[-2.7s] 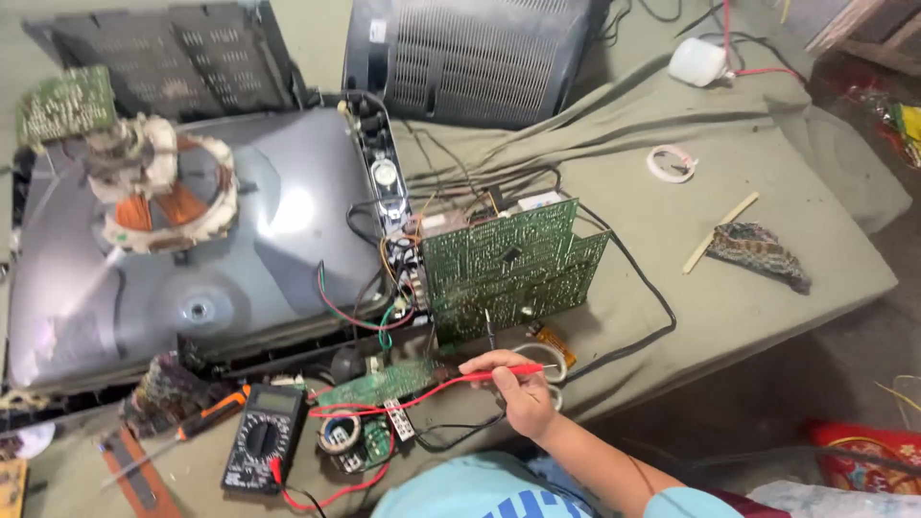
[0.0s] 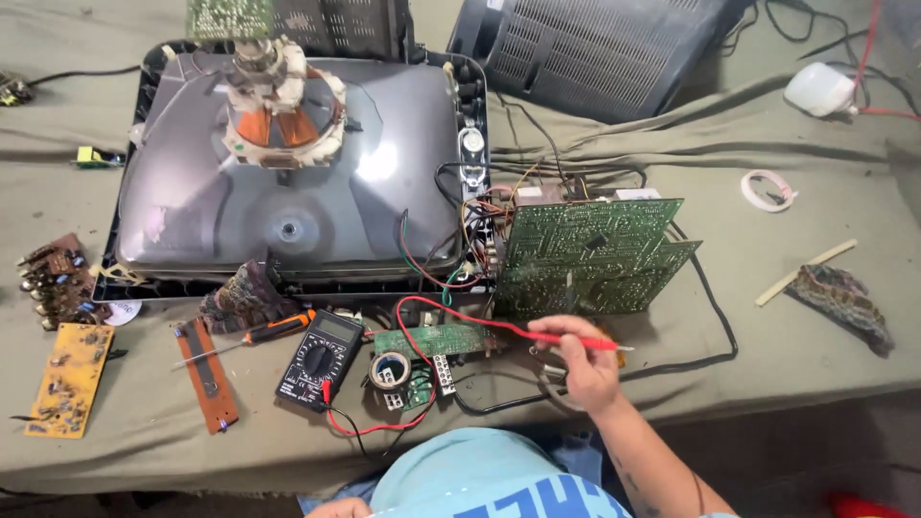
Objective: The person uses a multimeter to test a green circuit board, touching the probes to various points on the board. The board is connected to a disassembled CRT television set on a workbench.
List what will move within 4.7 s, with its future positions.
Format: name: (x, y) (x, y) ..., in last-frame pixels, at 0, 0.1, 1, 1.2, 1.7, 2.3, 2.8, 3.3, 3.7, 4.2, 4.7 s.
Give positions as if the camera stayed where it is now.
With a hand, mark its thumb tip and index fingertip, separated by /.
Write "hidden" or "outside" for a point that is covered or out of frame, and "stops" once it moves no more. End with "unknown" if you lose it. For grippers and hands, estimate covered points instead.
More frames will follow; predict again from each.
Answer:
red multimeter probe: (578, 341) (596, 333) (552, 335) (532, 310) (484, 291) (480, 325) (481, 288) (490, 297) stops
black multimeter probe: (570, 302) (586, 298) (555, 312) (560, 315) (547, 318) (534, 323) (529, 310) (528, 306) stops
right hand: (564, 331)/(542, 322) (579, 324)/(556, 317) (527, 333)/(528, 316) (530, 331)/(534, 307) (542, 329)/(548, 297) (524, 327)/(525, 311) (527, 317)/(526, 301) (528, 315)/(525, 294) stops

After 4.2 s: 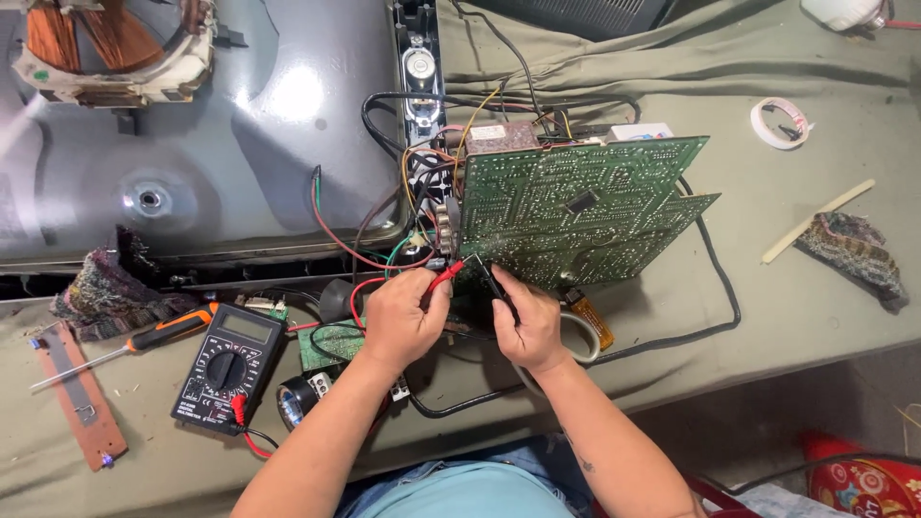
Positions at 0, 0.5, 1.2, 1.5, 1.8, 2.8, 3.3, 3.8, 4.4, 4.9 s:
red multimeter probe: (446, 273) (445, 274) (448, 275) (447, 274) (447, 274) (459, 320) (493, 315) (488, 295) stops
black multimeter probe: (494, 285) (494, 281) (494, 281) (495, 283) (494, 283) (594, 320) (538, 308) (523, 302) (511, 297) (516, 293)
left hand: (444, 282)/(437, 293) (445, 282)/(437, 293) (446, 285)/(440, 291) (445, 285)/(442, 287) (444, 284)/(441, 289) (449, 333)/(489, 321) (522, 315)/(513, 295) (510, 303)/(509, 283) (492, 300)/(494, 286) (491, 299)/(498, 293)
right hand: (499, 300)/(491, 267) (500, 300)/(491, 266) (494, 295)/(492, 266) (493, 295)/(490, 266) (492, 291)/(489, 262) (542, 338)/(564, 329) (519, 317)/(513, 298) (506, 318)/(503, 305) stops

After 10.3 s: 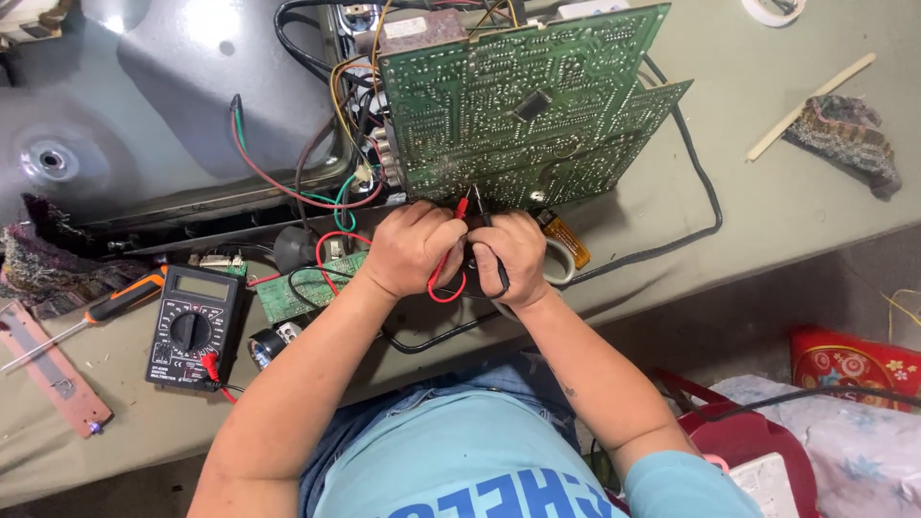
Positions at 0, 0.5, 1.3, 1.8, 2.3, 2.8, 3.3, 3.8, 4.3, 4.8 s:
red multimeter probe: (456, 223) (456, 221) (456, 221) (457, 222) (457, 220) (457, 220) (457, 220) (456, 221) (460, 238) (453, 258)
left hand: (455, 238)/(459, 230) (457, 237)/(460, 226) (457, 237)/(461, 228) (453, 237)/(459, 229) (456, 236)/(459, 230) (459, 238)/(462, 229) (457, 238)/(459, 229) (454, 237)/(458, 230) (465, 233)/(471, 229) (465, 264)/(467, 252)
right hand: (480, 246)/(469, 241) (482, 245)/(471, 243) (488, 253)/(473, 245) (488, 252)/(475, 247) (489, 256)/(474, 249) (490, 258)/(474, 249) (488, 258)/(472, 249) (484, 256)/(468, 248) (483, 258)/(469, 244) (481, 266)/(464, 247)

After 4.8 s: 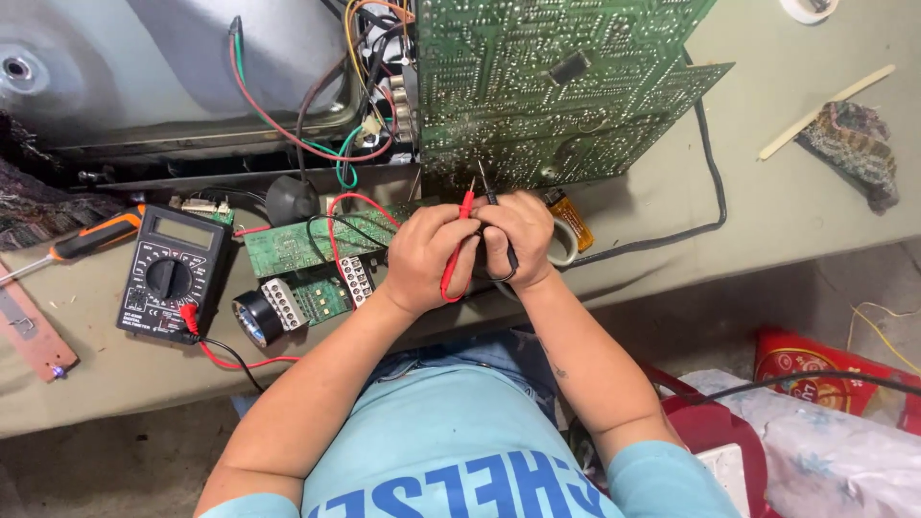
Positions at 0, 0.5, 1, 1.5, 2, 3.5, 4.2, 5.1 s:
left hand: (472, 235)/(476, 223) (463, 226)/(467, 206) (468, 230)/(469, 200) (463, 227)/(466, 204) (464, 229)/(467, 204) (466, 233)/(462, 202) (469, 235)/(468, 201) (470, 234)/(473, 206)
right hand: (491, 238)/(472, 217) (480, 230)/(466, 202) (484, 216)/(474, 195) (483, 217)/(471, 196) (482, 219)/(468, 202) (485, 216)/(473, 199) (486, 218)/(475, 199) (493, 224)/(474, 199)

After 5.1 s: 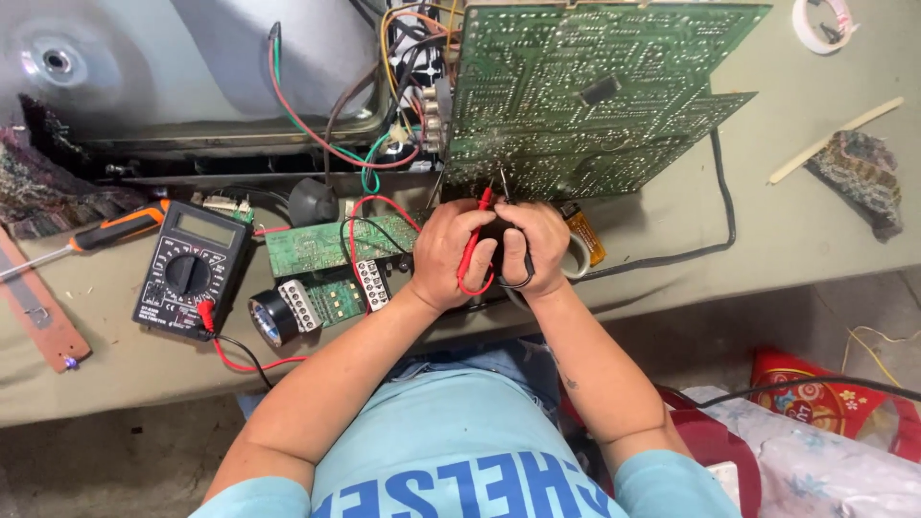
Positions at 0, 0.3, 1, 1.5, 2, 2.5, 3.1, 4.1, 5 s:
red multimeter probe: (478, 223) (477, 223) (474, 224) (474, 225) (472, 225) (470, 220) (440, 238) (446, 216) (449, 216)
black multimeter probe: (512, 219) (516, 213) (509, 214) (522, 210) (524, 211) (497, 210) (503, 215) (478, 212) (484, 211)
left hand: (489, 241)/(493, 215) (489, 241)/(491, 214) (487, 241)/(488, 215) (485, 242)/(489, 215) (484, 242)/(488, 216) (483, 236)/(484, 211) (460, 244)/(462, 231) (459, 221)/(462, 211) (458, 221)/(462, 212)
right hand: (512, 233)/(494, 208) (516, 235)/(498, 210) (512, 234)/(493, 209) (528, 230)/(508, 208) (532, 235)/(510, 211) (491, 227)/(485, 211) (492, 232)/(488, 212) (474, 225)/(462, 214) (475, 223)/(464, 213)

